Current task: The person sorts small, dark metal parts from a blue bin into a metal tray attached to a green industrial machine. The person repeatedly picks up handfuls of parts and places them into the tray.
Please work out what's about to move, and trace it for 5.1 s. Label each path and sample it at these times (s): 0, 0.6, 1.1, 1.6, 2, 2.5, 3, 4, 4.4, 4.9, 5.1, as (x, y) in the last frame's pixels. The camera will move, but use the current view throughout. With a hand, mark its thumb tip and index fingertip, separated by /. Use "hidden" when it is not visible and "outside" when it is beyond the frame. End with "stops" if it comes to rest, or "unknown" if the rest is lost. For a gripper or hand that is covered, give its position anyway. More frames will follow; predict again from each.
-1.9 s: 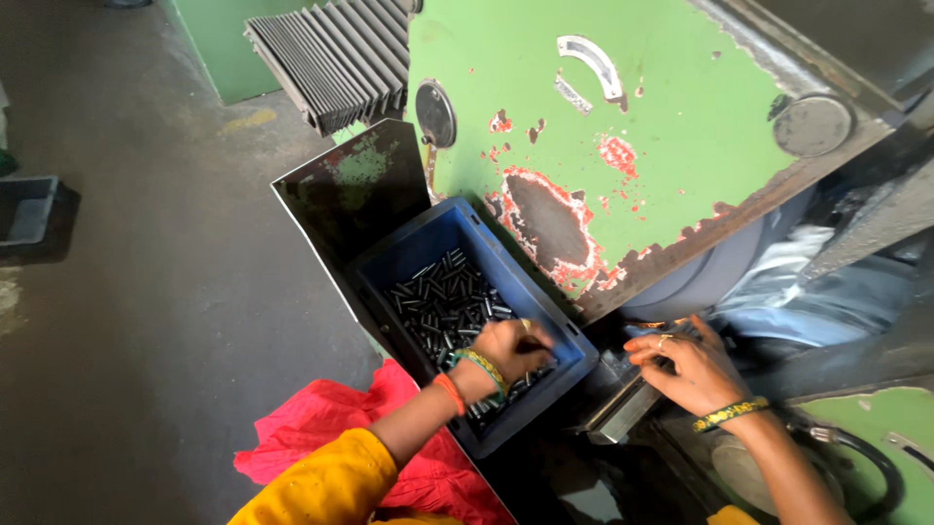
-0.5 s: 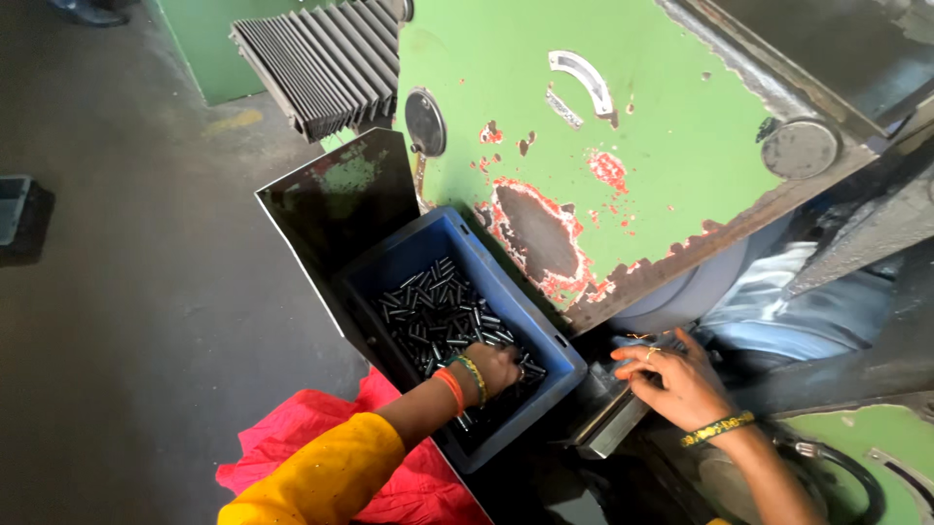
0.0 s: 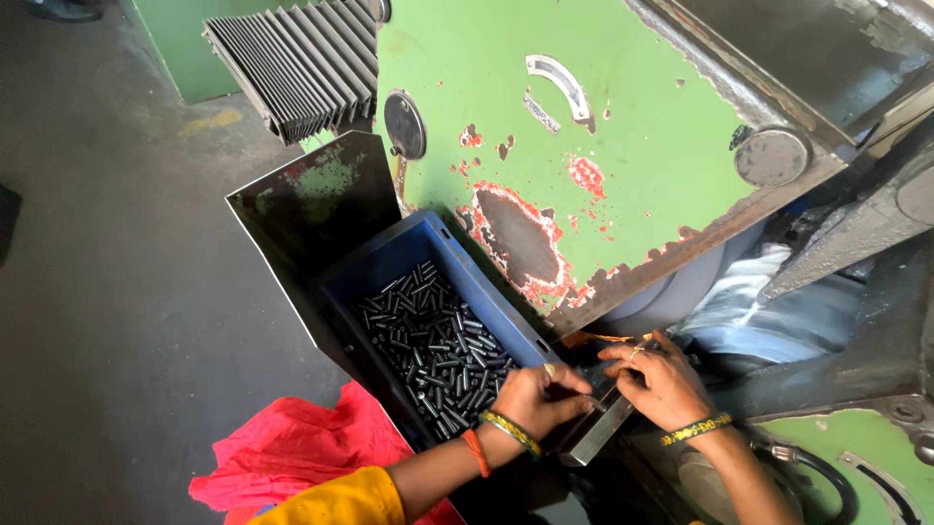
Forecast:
left hand: (587, 404)/(583, 389) (539, 350)/(549, 333) (455, 349)/(460, 345) (587, 408)/(585, 396) (582, 377)/(600, 359) (487, 362)/(492, 361) (534, 359)/(538, 351) (495, 366)/(500, 356) (512, 372)/(507, 352) (586, 411)/(590, 397) (588, 394)/(604, 389)

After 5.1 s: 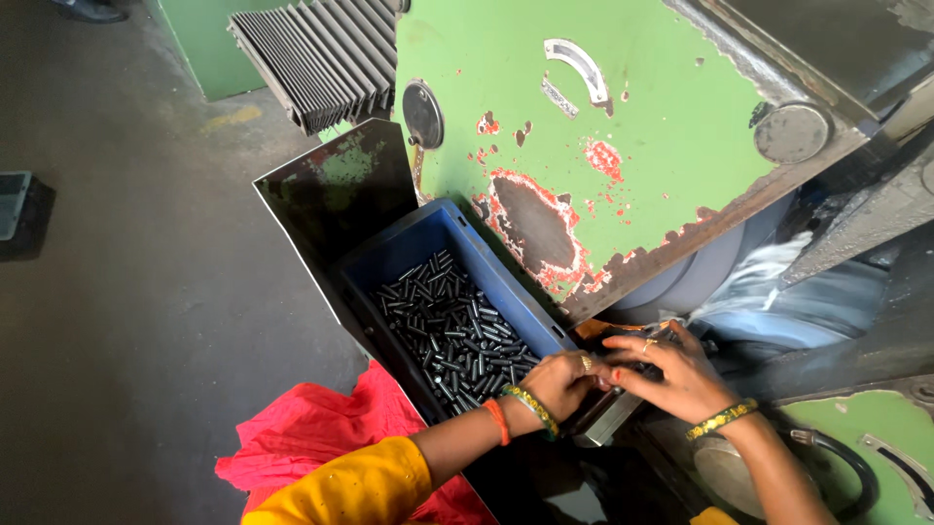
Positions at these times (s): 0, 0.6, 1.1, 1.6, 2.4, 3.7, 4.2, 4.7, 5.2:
left hand: (598, 383)/(614, 379) (502, 378)/(511, 370) (501, 371)/(514, 355) (543, 365)/(546, 349) (504, 379)/(511, 367) (519, 337)/(520, 325) (491, 357)/(490, 344) (604, 403)/(601, 390) (535, 339)/(555, 332)
right hand: (622, 375)/(608, 342) (629, 377)/(611, 346) (630, 368)/(620, 351) (636, 361)/(619, 342) (625, 374)/(611, 342) (622, 379)/(614, 369) (631, 371)/(622, 363) (633, 356)/(622, 349) (621, 377)/(609, 345)

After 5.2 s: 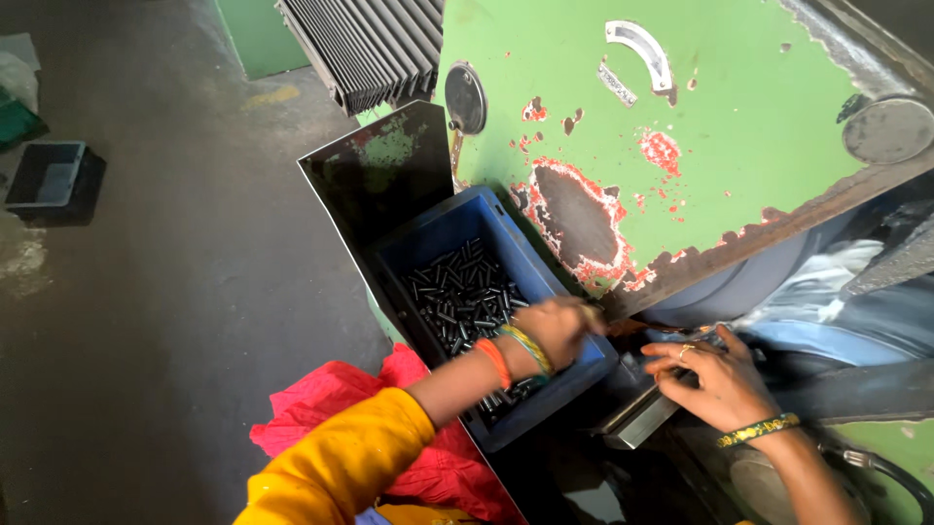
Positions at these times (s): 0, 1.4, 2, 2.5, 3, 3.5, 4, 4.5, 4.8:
left hand: (571, 337)/(593, 331) (647, 396)/(645, 385) (546, 333)/(554, 324) (496, 375)/(501, 353) (499, 358)/(504, 350) (639, 387)/(642, 372) (605, 365)/(618, 342) (483, 353)/(490, 347) (551, 348)/(554, 332)
right hand: (659, 382)/(648, 348) (675, 358)/(660, 346) (667, 379)/(654, 346) (676, 374)/(661, 350) (675, 367)/(662, 348) (681, 362)/(663, 345) (663, 383)/(651, 343) (670, 375)/(656, 352) (674, 372)/(659, 348)

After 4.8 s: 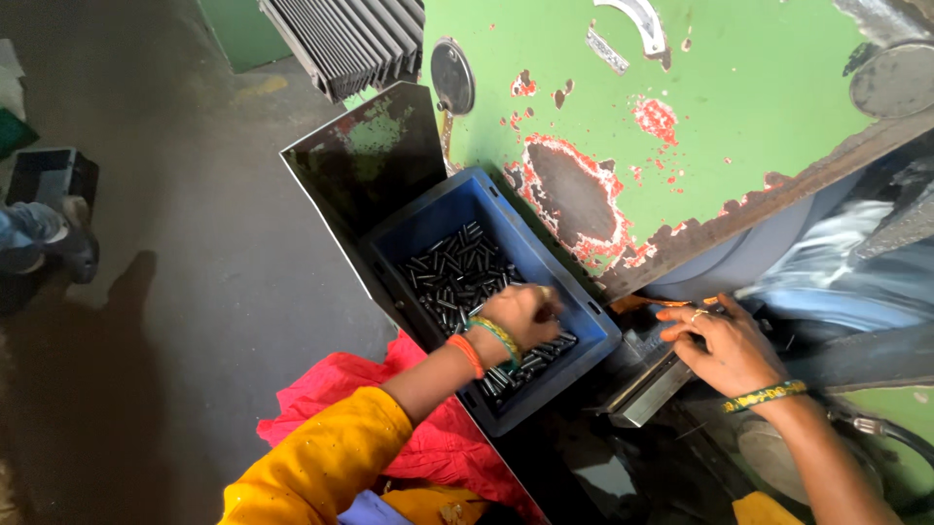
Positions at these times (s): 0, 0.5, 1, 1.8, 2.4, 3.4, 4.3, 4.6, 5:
left hand: (550, 328)/(553, 312) (648, 364)/(660, 347) (508, 389)/(512, 375) (647, 379)/(643, 364) (578, 345)/(594, 335) (541, 356)/(545, 345) (567, 341)/(566, 329) (481, 360)/(488, 349) (583, 353)/(586, 338)
right hand: (675, 345)/(659, 322) (665, 350)/(649, 317) (666, 354)/(651, 320) (676, 342)/(659, 316) (665, 355)/(651, 317) (676, 348)/(656, 317) (655, 356)/(642, 318) (667, 353)/(652, 333) (676, 345)/(664, 330)

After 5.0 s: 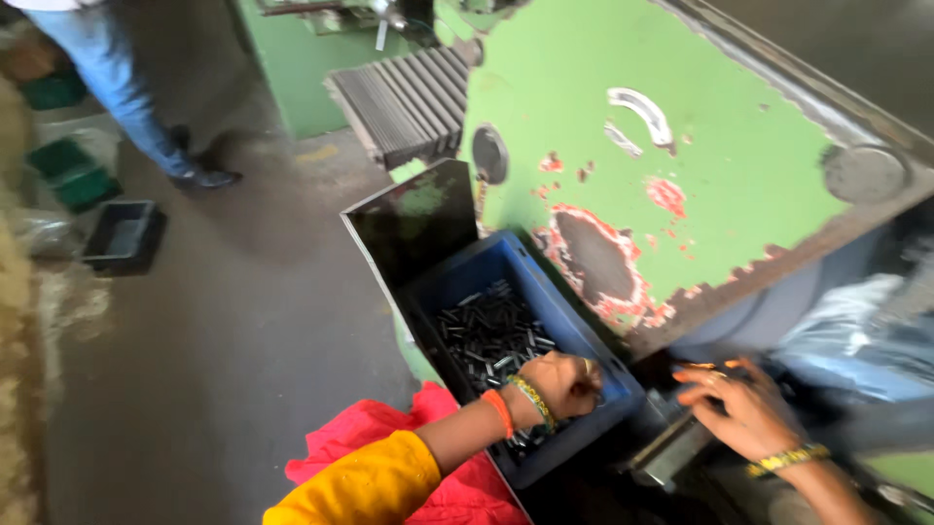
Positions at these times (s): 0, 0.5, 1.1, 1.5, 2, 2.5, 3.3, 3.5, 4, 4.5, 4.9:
small dark metal pin: hidden hidden hidden hidden (585, 397) (662, 418) hidden hidden hidden hidden hidden
left hand: (589, 404)/(592, 390) (650, 416)/(665, 406) (519, 430)/(527, 419) (511, 433)/(519, 420) (577, 414)/(577, 396) (644, 424)/(661, 417) (515, 384)/(518, 380) (513, 397)/(520, 391) (515, 394)/(522, 380) (655, 437)/(656, 420) (653, 440)/(655, 427)
right hand: (681, 400)/(669, 385) (672, 399)/(657, 370) (672, 406)/(656, 371) (672, 400)/(666, 391) (685, 400)/(669, 368) (685, 397)/(664, 372) (675, 410)/(661, 381) (684, 410)/(664, 374) (685, 405)/(666, 375) (691, 403)/(673, 377) (682, 397)/(666, 371)

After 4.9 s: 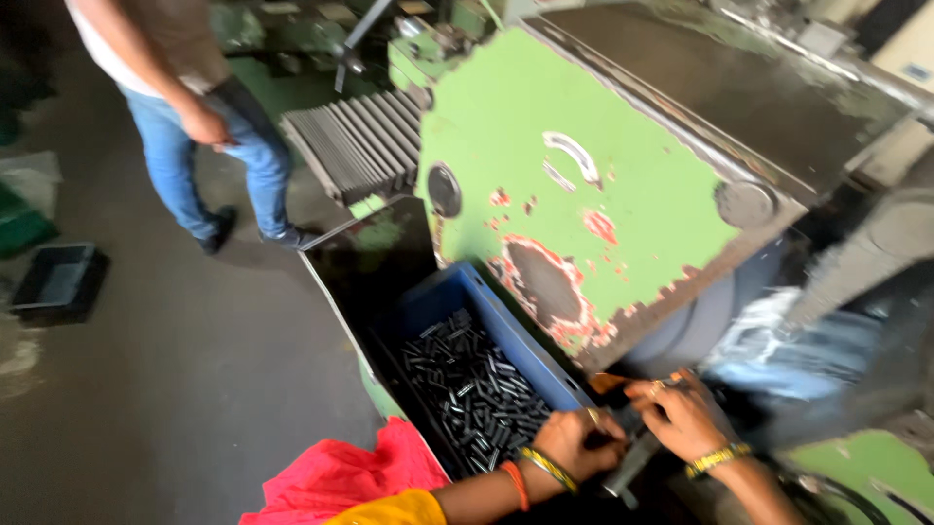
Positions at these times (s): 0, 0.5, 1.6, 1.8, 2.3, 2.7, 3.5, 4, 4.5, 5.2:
left hand: (615, 452)/(617, 439) (562, 384)/(560, 369) (607, 454)/(608, 436) (617, 436)/(630, 429) (519, 379)/(525, 374) (513, 385)/(514, 382) (611, 435)/(632, 424) (476, 439)/(482, 421) (563, 425)/(564, 413) (611, 423)/(630, 406)
right hand: (641, 409)/(626, 385) (628, 421)/(613, 384) (641, 407)/(627, 393) (632, 428)/(620, 397) (642, 418)/(621, 386) (645, 416)/(628, 390) (633, 425)/(613, 382) (638, 425)/(621, 401) (641, 414)/(623, 393) (637, 433)/(624, 393)

